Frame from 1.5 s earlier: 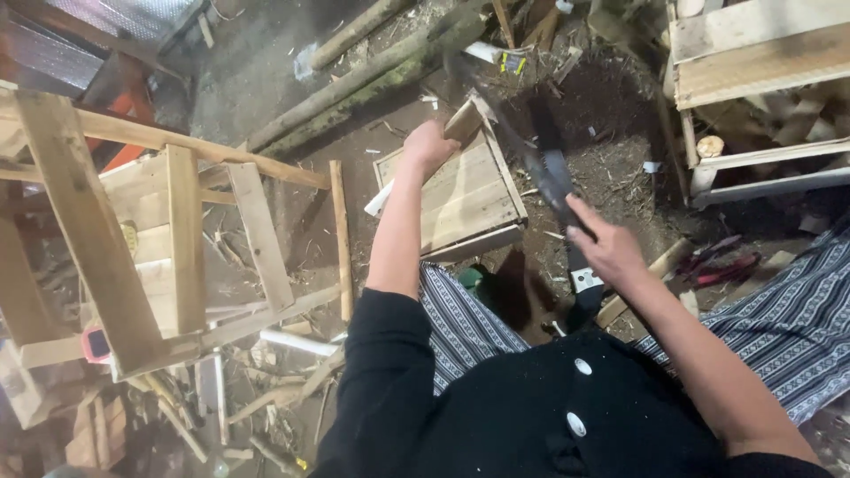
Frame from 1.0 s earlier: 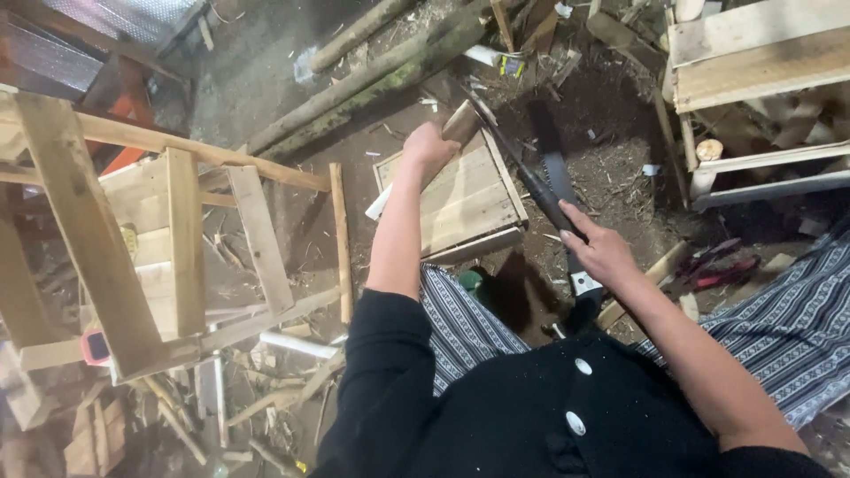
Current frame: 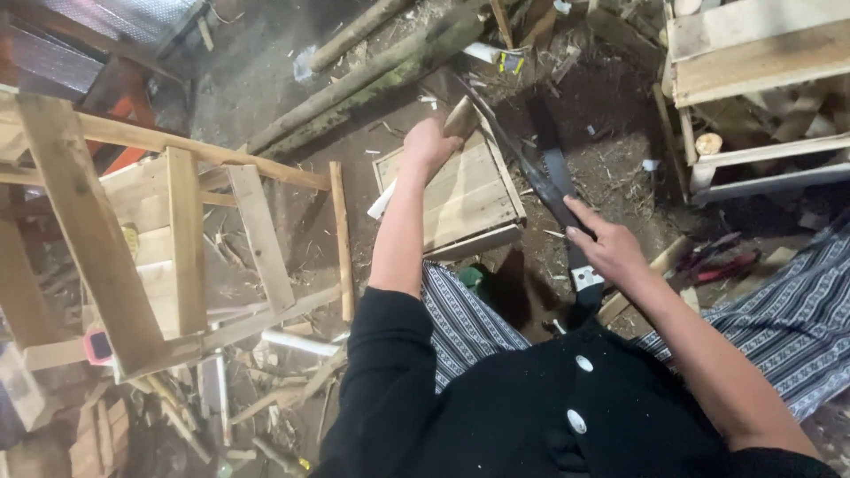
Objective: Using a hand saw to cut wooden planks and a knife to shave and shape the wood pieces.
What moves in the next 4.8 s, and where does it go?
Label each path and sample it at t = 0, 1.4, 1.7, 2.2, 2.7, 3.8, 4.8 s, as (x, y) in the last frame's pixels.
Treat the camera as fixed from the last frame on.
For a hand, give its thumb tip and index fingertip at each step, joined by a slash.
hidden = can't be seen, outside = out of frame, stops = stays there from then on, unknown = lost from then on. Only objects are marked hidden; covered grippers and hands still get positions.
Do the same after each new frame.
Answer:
long-handled curved knife: (545, 186) (565, 180) (554, 174) (546, 177) stops
left hand: (456, 143)/(444, 125) (462, 142)/(442, 106) (469, 140)/(451, 126) (479, 137)/(460, 111) stops
right hand: (565, 232)/(560, 199) (584, 236)/(589, 202) (575, 231)/(577, 199) (568, 226)/(565, 196) (567, 226)/(564, 195) stops

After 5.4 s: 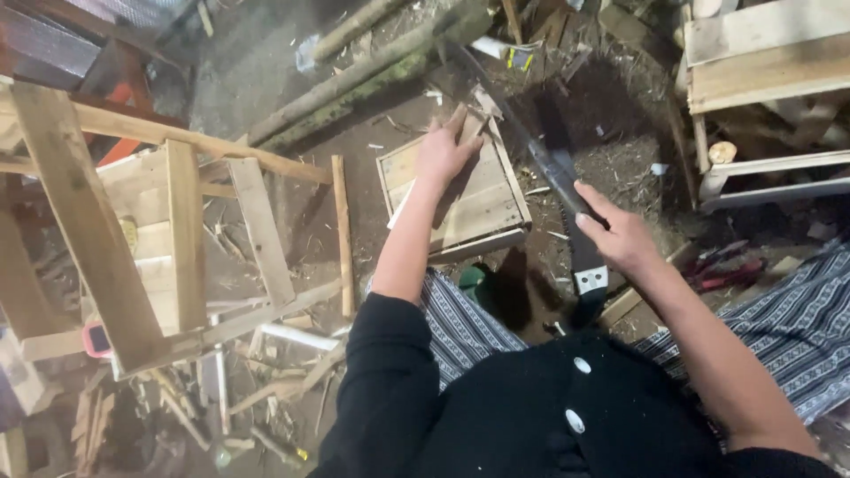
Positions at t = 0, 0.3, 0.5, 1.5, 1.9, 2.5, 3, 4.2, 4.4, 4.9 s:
short wooden plank: (462, 138) (461, 132) (465, 147) (503, 329) (504, 341) (507, 340) (500, 331) (454, 151) (470, 140) (476, 130)
long-handled curved knife: (555, 173) (564, 176) (601, 207) (656, 400) (656, 400) (656, 400) (656, 400) (631, 235) (604, 195) (564, 173)
left hand: (481, 139)/(464, 107) (480, 144)/(450, 92) (484, 161)/(457, 106) (502, 286)/(547, 299) (516, 299)/(547, 306) (512, 323)/(545, 331) (508, 295)/(546, 310) (457, 162)/(460, 148) (469, 147)/(477, 135) (473, 136)/(473, 121)
right hand: (575, 220)/(574, 186) (583, 235)/(582, 197) (615, 296)/(618, 261) (579, 291)/(571, 281) (551, 297)/(548, 298) (565, 273)/(549, 274) (543, 286)/(535, 279) (640, 301)/(638, 221) (625, 258)/(630, 205) (578, 219)/(582, 179)

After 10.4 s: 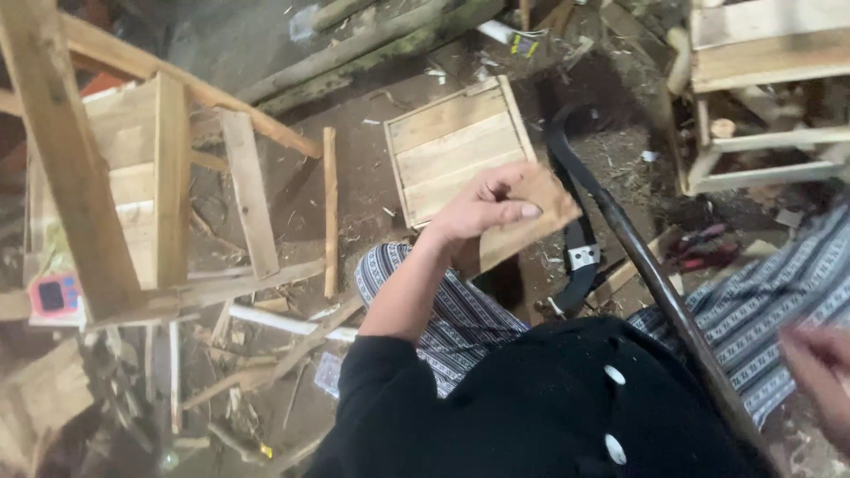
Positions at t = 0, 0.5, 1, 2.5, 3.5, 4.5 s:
short wooden plank: (518, 232) (569, 268) (585, 269) (532, 215) (469, 89) (472, 88)
long-handled curved knife: (618, 223) (618, 223) (618, 223) (626, 204) (590, 117) (578, 101)
left hand: (537, 213)/(551, 181) (578, 275)/(606, 250) (591, 276)/(613, 256) (547, 191)/(576, 160) (469, 100)/(474, 78) (472, 97)/(469, 83)
right hand: (784, 349)/(787, 340) (617, 237)/(612, 237) (630, 223)/(616, 228) (618, 252)/(633, 225) (578, 169)/(581, 137) (564, 154)/(566, 131)

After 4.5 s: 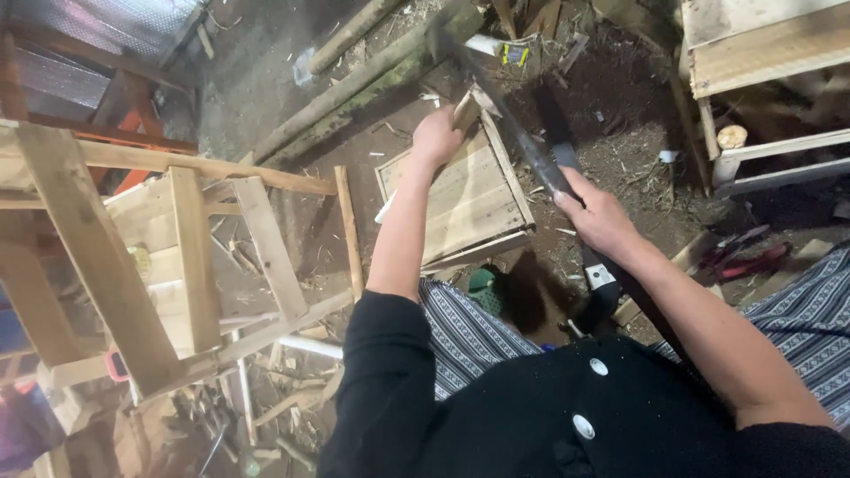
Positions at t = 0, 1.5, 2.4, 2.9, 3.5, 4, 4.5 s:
short wooden plank: (458, 122) (457, 125) (591, 316) (617, 352) (609, 364) stops
long-handled curved knife: (545, 166) (557, 183) outside outside stops
left hand: (459, 133)/(455, 117) (456, 136)/(455, 117) (609, 293)/(614, 257) (650, 332)/(658, 294) (649, 345)/(659, 307) (649, 361)/(662, 328) (644, 351)/(655, 319)
right hand: (550, 197)/(553, 168) (560, 205)/(563, 177) outside outside (699, 339)/(699, 335) (695, 344)/(697, 338) (689, 356)/(691, 334)

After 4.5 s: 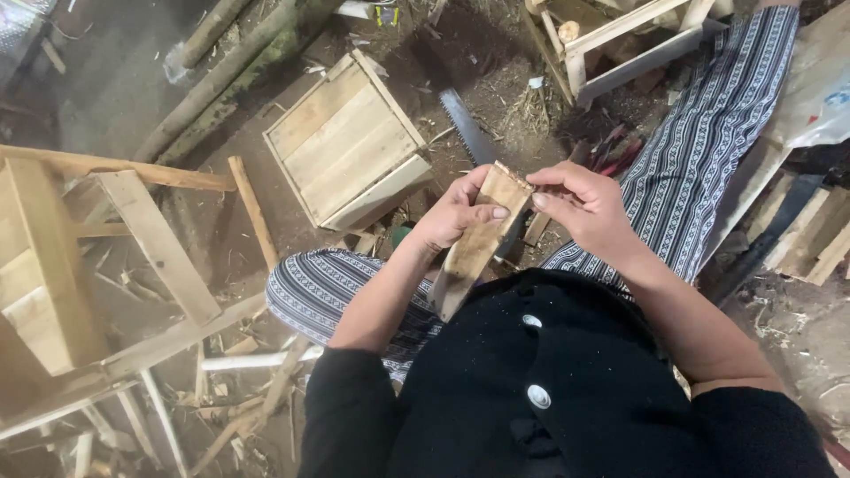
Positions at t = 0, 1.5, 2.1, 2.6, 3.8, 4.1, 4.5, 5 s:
short wooden plank: (478, 239) (504, 199) (506, 176) (478, 187) (382, 163) (361, 136) (351, 149) (364, 160)
long-handled curved knife: (750, 259) (750, 259) (750, 259) (750, 259) (761, 335) (692, 183) (469, 170) (451, 159)
left hand: (506, 215)/(510, 186) (488, 164)/(466, 127) (507, 178)/(460, 137) (499, 145)/(445, 101) (405, 168)/(420, 137) (361, 154)/(361, 139) (358, 156)/(368, 141) (368, 163)/(379, 156)
right hand: (533, 199)/(531, 180) (524, 230)/(532, 206) (521, 216)/(535, 191) (617, 198)/(632, 185) (804, 234)/(795, 240) (677, 209)/(703, 156) (505, 211)/(511, 159) (484, 196)/(486, 156)

